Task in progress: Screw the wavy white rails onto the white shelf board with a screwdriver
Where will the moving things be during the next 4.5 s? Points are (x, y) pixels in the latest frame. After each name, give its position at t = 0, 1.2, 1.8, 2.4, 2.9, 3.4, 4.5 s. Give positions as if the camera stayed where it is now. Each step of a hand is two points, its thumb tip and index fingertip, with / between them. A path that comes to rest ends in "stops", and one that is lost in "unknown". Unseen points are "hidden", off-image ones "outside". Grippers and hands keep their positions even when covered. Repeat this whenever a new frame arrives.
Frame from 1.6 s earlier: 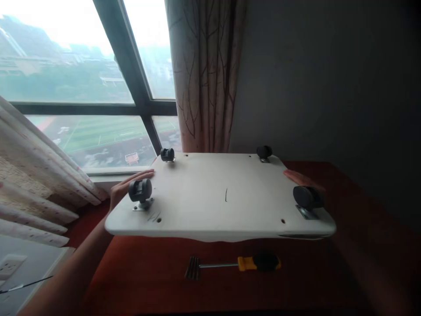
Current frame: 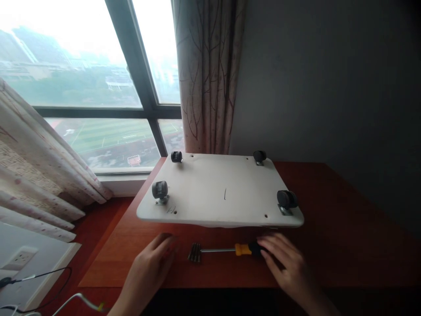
yellow and black screwdriver: (242, 249) (242, 249) (242, 249) (242, 249) (242, 249) (242, 249) (258, 254)
left hand: (175, 248)/(180, 243) (194, 257)/(197, 247) (195, 257)/(197, 247) (194, 258)/(197, 246) (195, 257)/(198, 246) (196, 258)/(198, 247) (206, 254)/(205, 248)
right hand: (268, 254)/(257, 246) (273, 258)/(266, 236) (322, 265)/(319, 256) (296, 268)/(290, 257) (289, 263)/(294, 244) (284, 264)/(285, 244) (286, 253)/(277, 246)

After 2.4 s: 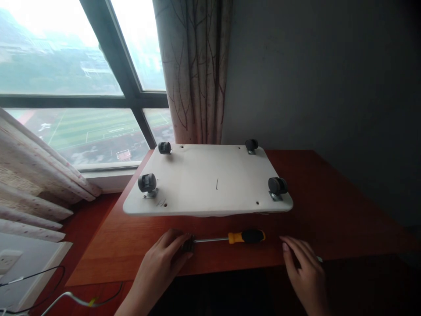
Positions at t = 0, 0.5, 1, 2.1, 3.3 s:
yellow and black screwdriver: (235, 238) (235, 238) (235, 238) (249, 239) (271, 238)
left hand: (187, 249)/(189, 238) (187, 248)/(190, 238) (188, 249)/(191, 238) (199, 244)/(198, 238) (211, 242)/(215, 243)
right hand: (284, 249)/(279, 240) (278, 245)/(283, 227) (273, 246)/(275, 228) (275, 236)/(267, 231) (304, 232)/(292, 227)

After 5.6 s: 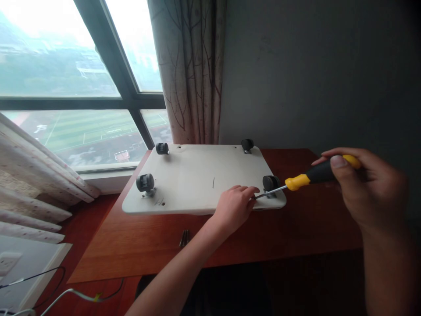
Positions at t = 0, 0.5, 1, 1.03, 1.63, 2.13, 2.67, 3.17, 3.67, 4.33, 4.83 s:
yellow and black screwdriver: hidden (283, 180) (276, 179) (276, 179) (275, 184) (274, 182) (270, 180) (269, 181) (279, 217) (268, 235) (269, 234)
left hand: (253, 200)/(258, 194) (253, 199)/(259, 194) (251, 200)/(258, 197) (251, 200)/(258, 197) (247, 205)/(254, 197) (210, 237)/(219, 229) (180, 246)/(187, 236) (178, 247)/(186, 236) (172, 255)/(192, 240) (185, 243)/(194, 240) (199, 238)/(202, 238)

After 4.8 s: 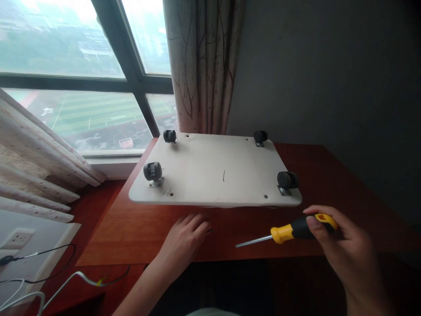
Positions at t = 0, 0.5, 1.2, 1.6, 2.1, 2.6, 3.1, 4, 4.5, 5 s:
yellow and black screwdriver: (284, 233) (289, 231) (292, 233) (290, 233) (301, 206) (319, 157) (272, 95) (258, 109) (258, 109) (255, 112)
dark metal screw: hidden (223, 239) (225, 245) (225, 245) (226, 240) (239, 183) (243, 159) (247, 139) stops
left hand: (206, 230)/(210, 231) (222, 241)/(226, 241) (223, 246)/(227, 246) (225, 245)/(228, 246) (225, 240)/(229, 242) (241, 185)/(243, 185) (252, 135)/(250, 134) (247, 139)/(247, 137) (226, 153)/(226, 151) (178, 212)/(185, 204)
right hand: (306, 219)/(306, 216) (327, 220)/(318, 214) (330, 220)/(321, 215) (330, 221)/(321, 215) unknown

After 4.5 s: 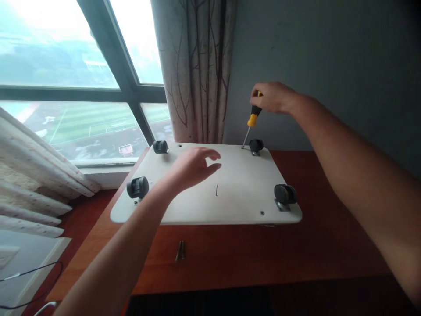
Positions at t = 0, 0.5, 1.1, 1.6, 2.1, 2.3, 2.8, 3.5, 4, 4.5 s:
left hand: (219, 166)/(219, 163) (166, 235)/(174, 225) (168, 238)/(174, 226) stops
right hand: (247, 102)/(253, 102) (245, 108)/(249, 103) (247, 105)/(254, 102) (248, 108)/(249, 104) (248, 105)/(253, 103) (250, 107)/(253, 104) (253, 110)/(253, 103) (249, 111)/(252, 104) (259, 110)/(257, 103) (254, 111)/(255, 104)

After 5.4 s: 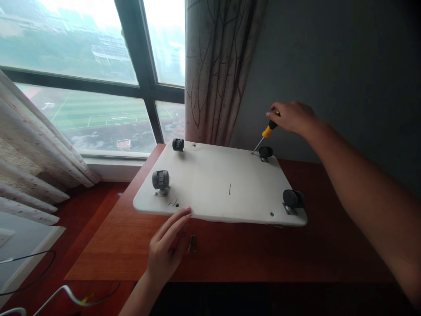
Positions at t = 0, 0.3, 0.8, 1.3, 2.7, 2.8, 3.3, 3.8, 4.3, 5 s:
yellow and black screwdriver: (267, 132) (265, 131) (265, 131) (267, 131) (265, 168) (261, 190) (249, 236) (180, 239) (140, 238) (153, 235)
left hand: (181, 231)/(191, 218) (181, 231)/(191, 218) (181, 231)/(192, 219) (181, 231)/(192, 218) (178, 244)/(188, 236) (184, 247)/(193, 239) (189, 253)/(197, 242) (184, 251)/(182, 231) (157, 241)/(152, 227) (166, 240)/(162, 228)
right hand: (267, 116)/(269, 113) (269, 122)/(265, 115) (267, 120)/(268, 114) (266, 117)/(270, 116) (282, 150)/(280, 139) (281, 177)/(278, 163) (267, 230)/(262, 216) (206, 253)/(200, 229) (199, 251)/(194, 252) (190, 248)/(184, 249)

